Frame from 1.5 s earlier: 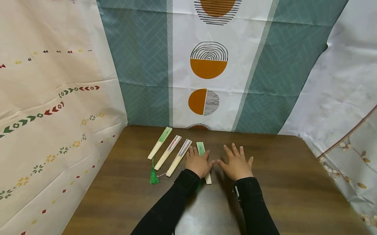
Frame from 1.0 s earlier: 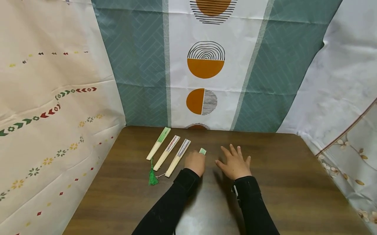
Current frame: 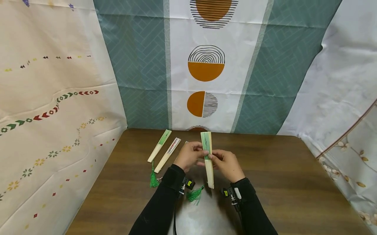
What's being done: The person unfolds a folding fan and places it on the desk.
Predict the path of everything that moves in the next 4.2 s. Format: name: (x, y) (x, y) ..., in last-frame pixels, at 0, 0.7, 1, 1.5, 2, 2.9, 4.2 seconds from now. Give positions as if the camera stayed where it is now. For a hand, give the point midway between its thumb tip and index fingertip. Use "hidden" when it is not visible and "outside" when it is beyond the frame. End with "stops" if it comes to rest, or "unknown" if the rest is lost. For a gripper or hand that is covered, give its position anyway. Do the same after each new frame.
green folding fan with tassel: (209, 159) (210, 155) (210, 153) (211, 149) (212, 144) (214, 137) (216, 129)
left hand: (207, 151) (205, 149) (204, 148) (201, 146) (195, 145) (194, 139) (189, 137)
right hand: (207, 155) (212, 155) (213, 154) (217, 151) (220, 148) (225, 146) (232, 143)

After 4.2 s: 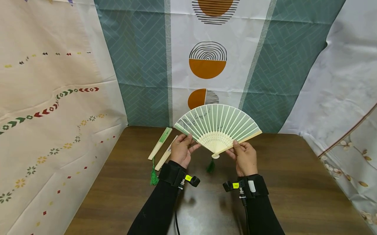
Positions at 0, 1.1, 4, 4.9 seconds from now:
green folding fan with tassel: (217, 128) (220, 121) (291, 154) (291, 156)
left hand: (189, 135) (187, 136) (241, 148) (183, 162)
right hand: (233, 142) (239, 140) (299, 169) (195, 160)

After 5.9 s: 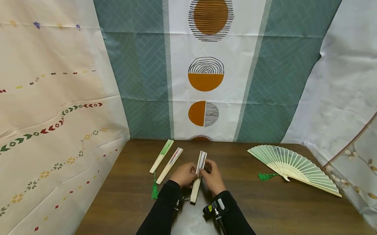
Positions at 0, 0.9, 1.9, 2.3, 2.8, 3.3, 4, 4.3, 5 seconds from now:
white folding fan with faint pink print: (199, 176) (201, 174) (203, 171) (204, 167) (206, 163) (207, 159) (208, 154) (209, 151) (208, 144)
left hand: (196, 175) (199, 165) (199, 162) (198, 159) (196, 157) (193, 155) (189, 151) (187, 151) (182, 147)
right hand: (201, 164) (202, 162) (204, 163) (208, 161) (213, 159) (217, 157) (224, 155) (226, 154) (229, 153)

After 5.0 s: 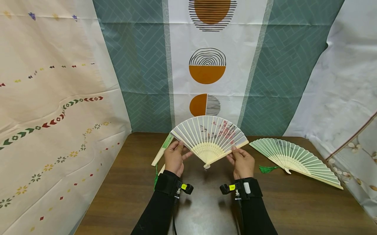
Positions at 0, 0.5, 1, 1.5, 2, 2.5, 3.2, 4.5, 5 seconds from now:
white folding fan with faint pink print: (209, 138) (208, 134) (208, 132) (208, 129) (208, 129) (212, 131) (260, 174) (273, 184) (273, 186)
left hand: (183, 141) (180, 140) (177, 140) (176, 141) (175, 140) (179, 142) (222, 166) (236, 169) (228, 168)
right hand: (230, 147) (232, 146) (235, 147) (236, 146) (236, 147) (240, 149) (291, 197) (310, 211) unknown

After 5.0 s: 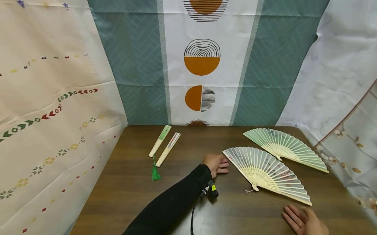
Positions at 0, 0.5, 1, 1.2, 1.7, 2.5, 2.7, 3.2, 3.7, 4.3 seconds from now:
white folding fan with red blossoms: (168, 149) (168, 149) (169, 150) (171, 152) (183, 163) (188, 167) (192, 164) (194, 162) (196, 155) (197, 147)
left hand: (223, 158) (188, 143) (175, 148) (176, 156) (182, 161) (189, 161) (193, 158) (194, 156) (193, 152) (186, 146)

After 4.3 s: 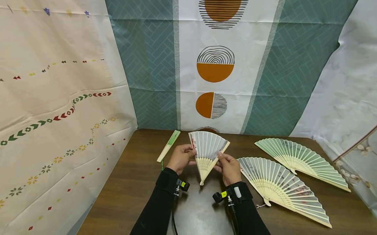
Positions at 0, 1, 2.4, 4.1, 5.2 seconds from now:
white folding fan with red blossoms: (206, 154) (208, 142) (206, 133) (223, 198) (224, 209)
left hand: (195, 152) (187, 143) (180, 139) (186, 189) (180, 195)
right hand: (215, 154) (226, 152) (232, 150) (254, 226) (266, 234)

